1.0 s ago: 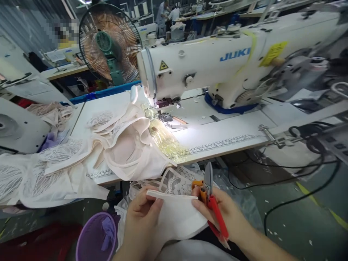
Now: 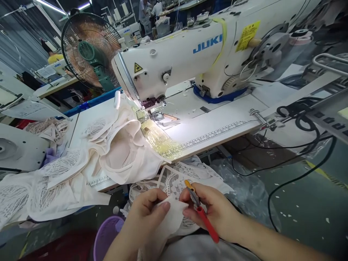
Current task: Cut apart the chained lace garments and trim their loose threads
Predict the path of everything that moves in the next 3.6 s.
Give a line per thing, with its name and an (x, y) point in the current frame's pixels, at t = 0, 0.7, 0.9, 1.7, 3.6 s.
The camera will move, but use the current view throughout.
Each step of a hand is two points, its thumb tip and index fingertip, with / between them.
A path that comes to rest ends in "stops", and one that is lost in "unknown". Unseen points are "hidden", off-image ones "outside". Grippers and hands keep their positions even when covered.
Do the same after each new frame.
red and orange scissors: (200, 209) (214, 214) (211, 213) (217, 202) (236, 162)
cream lace bra: (170, 214) (174, 216) (177, 214) (177, 211) (184, 201)
left hand: (170, 203)/(169, 209) (174, 204)/(172, 206) (173, 203)/(171, 208) (173, 200)/(170, 204) (133, 196)/(138, 185)
right hand: (185, 210)/(193, 207) (208, 238)/(221, 218) (208, 240)/(222, 223) (197, 208)/(214, 205) (199, 157)/(202, 155)

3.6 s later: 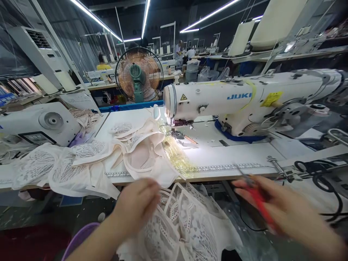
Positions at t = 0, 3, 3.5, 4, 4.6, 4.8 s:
red and orange scissors: (256, 194) hidden hidden hidden (205, 229) (200, 229)
cream lace bra: (148, 156) (179, 252) outside outside outside outside
left hand: (158, 190)/(161, 184) (164, 208)/(165, 221) (183, 234)/(174, 246) (180, 257)/outside (167, 258)/outside outside

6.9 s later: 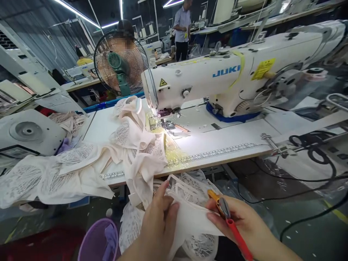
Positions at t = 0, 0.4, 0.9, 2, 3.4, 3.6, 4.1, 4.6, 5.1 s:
red and orange scissors: (228, 220) (222, 217) (221, 216) (211, 230) (197, 196) (207, 199) (239, 214) (227, 191) (220, 181)
cream lace bra: (190, 223) (184, 221) (181, 221) (191, 232) (140, 249) (151, 254) (181, 241) (183, 220) (181, 214)
left hand: (172, 204)/(168, 181) (175, 198)/(174, 199) (169, 200)/(168, 202) (188, 216)/(187, 223) (130, 210)/(141, 219) (130, 219)/(139, 220) (169, 216)/(164, 207) (171, 200)/(164, 198) (174, 194)/(166, 191)
right hand: (207, 210)/(214, 219) (203, 218)/(203, 211) (200, 206)/(207, 212) (205, 226)/(207, 227) (161, 192)/(171, 192) (177, 196)/(182, 196) (206, 205)/(213, 208) (201, 190)/(203, 190) (198, 185)/(201, 187)

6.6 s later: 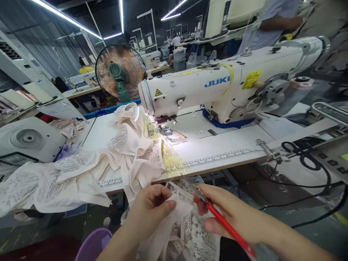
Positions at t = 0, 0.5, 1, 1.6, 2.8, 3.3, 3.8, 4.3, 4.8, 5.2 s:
red and orange scissors: (215, 212) (226, 216) (224, 217) (222, 219) (196, 197) (181, 193) (161, 176) (160, 178) (161, 191) (162, 186)
cream lace bra: (171, 228) (174, 233) (174, 235) (172, 234) (165, 225) (152, 213) (147, 205) (147, 201) (149, 193) (151, 188)
cream lace bra: (136, 146) (136, 146) (136, 146) (136, 146) (136, 146) (120, 150) stops
left hand: (179, 202)/(171, 203) (181, 205)/(177, 209) (180, 205)/(175, 207) (181, 204)/(175, 205) (171, 188)/(172, 179) (134, 172)/(136, 169) (137, 180)/(142, 179) (138, 191)/(144, 185) (138, 191)/(144, 183) (137, 190)/(145, 183)
right hand: (198, 222)/(203, 212) (219, 237)/(234, 221) (216, 237)/(233, 222) (213, 229)/(231, 226) (176, 202)/(185, 201) (171, 188)/(176, 193) (165, 173)/(168, 176) (164, 173)/(161, 177) (163, 186)/(157, 182) (165, 178)/(157, 178)

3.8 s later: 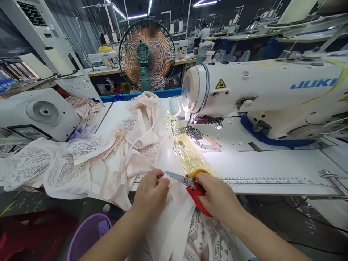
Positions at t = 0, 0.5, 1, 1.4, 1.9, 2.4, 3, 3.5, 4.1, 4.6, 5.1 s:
red and orange scissors: (193, 187) (191, 189) (194, 207) (196, 202) (194, 207) (191, 202) (194, 199) (194, 205) (195, 203) (195, 199) (203, 200)
cream lace bra: (175, 221) (176, 219) (177, 210) (179, 206) (178, 207) (176, 205) (176, 203) (178, 205) (177, 204) (174, 202) (181, 225)
left hand: (163, 185)/(167, 185) (163, 200)/(170, 194) (161, 198)/(169, 191) (159, 196)/(170, 189) (161, 193)/(168, 188) (160, 196)/(168, 189) (159, 197)/(167, 188) (158, 194)/(168, 188) (157, 194)/(168, 188) (161, 196)/(168, 187) (154, 205)/(163, 190)
right hand: (198, 185)/(206, 191) (197, 185)/(192, 188) (197, 201)/(186, 193) (201, 193)/(187, 189) (200, 198)/(187, 195) (201, 193)/(186, 189) (204, 192)/(189, 186) (208, 199)/(188, 190) (207, 195)/(187, 185) (204, 188)/(191, 188) (213, 196)/(216, 207)

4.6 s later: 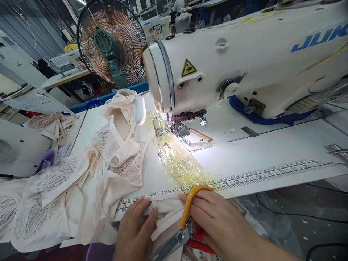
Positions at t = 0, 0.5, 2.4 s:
red and orange scissors: (186, 228) (195, 231) outside
cream lace bra: (167, 225) outside outside
cream lace bra: (117, 158) (117, 158) (108, 171)
left hand: (151, 222)/(156, 209) (140, 242)/(146, 226) outside
right hand: (196, 210)/(180, 211) (207, 221)/(211, 240) outside

